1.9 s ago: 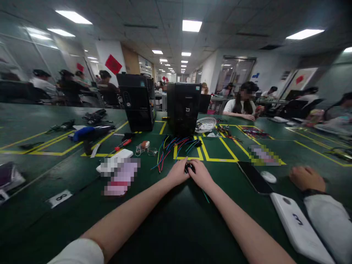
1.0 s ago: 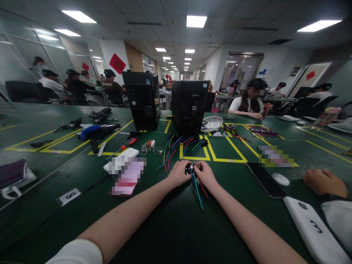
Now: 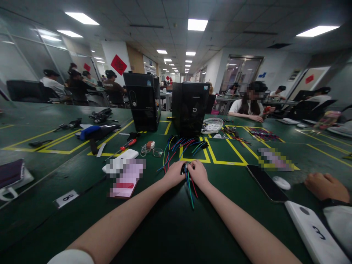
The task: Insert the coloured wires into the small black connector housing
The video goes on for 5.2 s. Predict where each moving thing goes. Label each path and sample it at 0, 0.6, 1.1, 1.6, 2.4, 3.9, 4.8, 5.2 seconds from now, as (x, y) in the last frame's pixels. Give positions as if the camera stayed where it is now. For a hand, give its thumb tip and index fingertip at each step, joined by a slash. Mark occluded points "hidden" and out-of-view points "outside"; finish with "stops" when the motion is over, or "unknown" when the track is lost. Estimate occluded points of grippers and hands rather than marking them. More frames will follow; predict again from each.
coloured wire bundle with plug: (190, 186) (192, 187) (193, 186) (194, 186) (195, 185) (195, 182) (199, 180) (200, 181)
right hand: (189, 164)/(191, 169) (192, 165)/(192, 169) (192, 164)/(192, 169) (192, 164)/(193, 169) (194, 164)/(197, 169) (194, 163)/(196, 162) (194, 160)/(196, 166) (194, 162)/(197, 166)

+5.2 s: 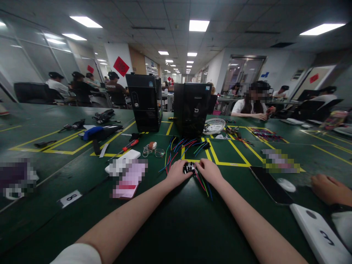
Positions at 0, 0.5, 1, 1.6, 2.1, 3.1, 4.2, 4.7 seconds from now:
small black connector housing: (189, 168) (188, 168) (189, 168) (189, 169) (189, 169) (222, 168) (225, 171) (226, 171)
coloured wire bundle with plug: (202, 183) (206, 192) (206, 193) (203, 184) (205, 186) (241, 190) (235, 186) (234, 185)
right hand: (196, 163)/(199, 168) (189, 171)/(187, 162) (190, 171)/(187, 163) (198, 168)/(199, 167) (195, 163)/(192, 162) (221, 168)/(227, 169) (234, 176)/(233, 177) (235, 177)/(237, 176)

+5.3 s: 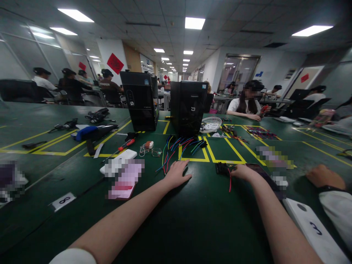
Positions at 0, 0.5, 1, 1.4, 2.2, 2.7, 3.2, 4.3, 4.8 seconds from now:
small black connector housing: (221, 169) (221, 169) (222, 167) (238, 171) (240, 173) stops
coloured wire bundle with plug: (230, 181) (233, 178) hidden hidden hidden hidden hidden (249, 184) (250, 184)
left hand: (191, 176)/(190, 161) (191, 175)/(190, 161) (191, 175)/(190, 161) (191, 175)/(190, 161) (191, 175)/(191, 163) (191, 175)/(191, 164) (191, 175)/(191, 165) (191, 175)/(191, 168) (191, 175)/(191, 168)
right hand: (231, 174)/(232, 175) (230, 162)/(231, 165) (220, 164)/(224, 167) (238, 169)/(236, 168) (245, 167)/(242, 165) (244, 169)/(241, 167) (241, 169)/(239, 169) (250, 165)/(250, 163) (248, 165)/(247, 166)

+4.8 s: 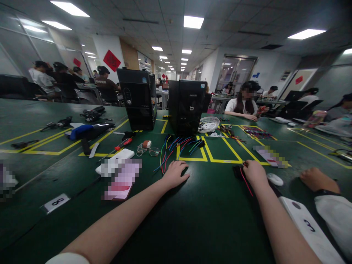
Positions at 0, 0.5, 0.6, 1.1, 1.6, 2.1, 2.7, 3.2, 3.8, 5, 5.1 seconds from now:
small black connector housing: (238, 172) (238, 172) (237, 172) (238, 172) (238, 172) (196, 168) (185, 171) (184, 170) (184, 168) (185, 172) (185, 172)
coloured wire bundle with plug: (247, 183) (247, 183) (247, 183) (247, 183) (248, 189) hidden hidden (214, 183) (215, 179) stops
right hand: (245, 165)/(244, 166) (250, 164)/(250, 167) (250, 165)/(249, 169) (245, 171)/(243, 171) (241, 172)/(242, 175) (201, 171)/(198, 165) (190, 175)/(188, 171) (189, 171)/(187, 170) (189, 175)/(188, 173) (191, 169)/(190, 170) (191, 169)/(190, 171)

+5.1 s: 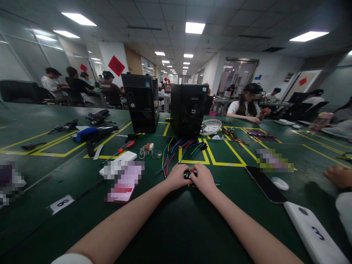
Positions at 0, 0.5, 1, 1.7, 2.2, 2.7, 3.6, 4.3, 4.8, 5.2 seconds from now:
small black connector housing: (187, 175) (187, 171) (190, 170) (189, 174) (233, 170) (235, 172) (242, 173) stops
coloured wire bundle with plug: (216, 183) (193, 185) (192, 185) (200, 178) hidden hidden hidden (250, 185) stops
left hand: (193, 181)/(191, 173) (191, 177)/(190, 167) (190, 176)/(190, 161) (192, 180)/(195, 163) (192, 179)/(196, 164) (192, 180)/(197, 167) (192, 180)/(197, 169) (192, 181)/(197, 169) (192, 181)/(197, 171) (193, 181)/(197, 172)
right hand: (193, 172)/(193, 173) (194, 176)/(192, 176) (198, 187)/(194, 186) (195, 178)/(199, 172) (232, 171)/(237, 174) (244, 165)/(242, 164) (243, 169)/(241, 169) (251, 167)/(250, 170) (251, 170)/(247, 170) (250, 174)/(245, 173)

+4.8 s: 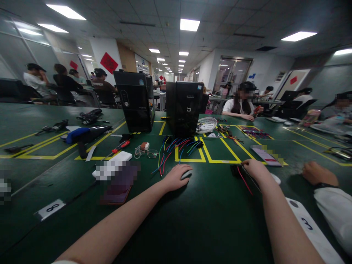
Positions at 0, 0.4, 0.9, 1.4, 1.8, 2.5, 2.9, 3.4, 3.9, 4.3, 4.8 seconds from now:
small black connector housing: (235, 170) (236, 170) (235, 170) (236, 171) (236, 171) (234, 171) (221, 166) (182, 171) stops
coloured wire bundle with plug: (245, 181) (245, 181) (248, 181) (248, 182) (247, 182) hidden hidden (208, 171) (208, 174) stops
left hand: (189, 179)/(193, 169) (189, 179)/(194, 170) (189, 180)/(194, 171) (189, 180)/(194, 171) (189, 180)/(194, 172) (189, 180)/(194, 172) (188, 179)/(193, 168) (187, 177)/(187, 164) (186, 179)/(187, 172) stops
right hand: (245, 166)/(241, 166) (245, 170)/(240, 169) (243, 165)/(248, 167) (245, 167)/(243, 167) (244, 169)/(241, 169) (239, 170)/(239, 170) (223, 165)/(225, 169) (189, 176)/(184, 171) (185, 175)/(182, 176) (188, 172)/(185, 173) (187, 182)/(186, 181)

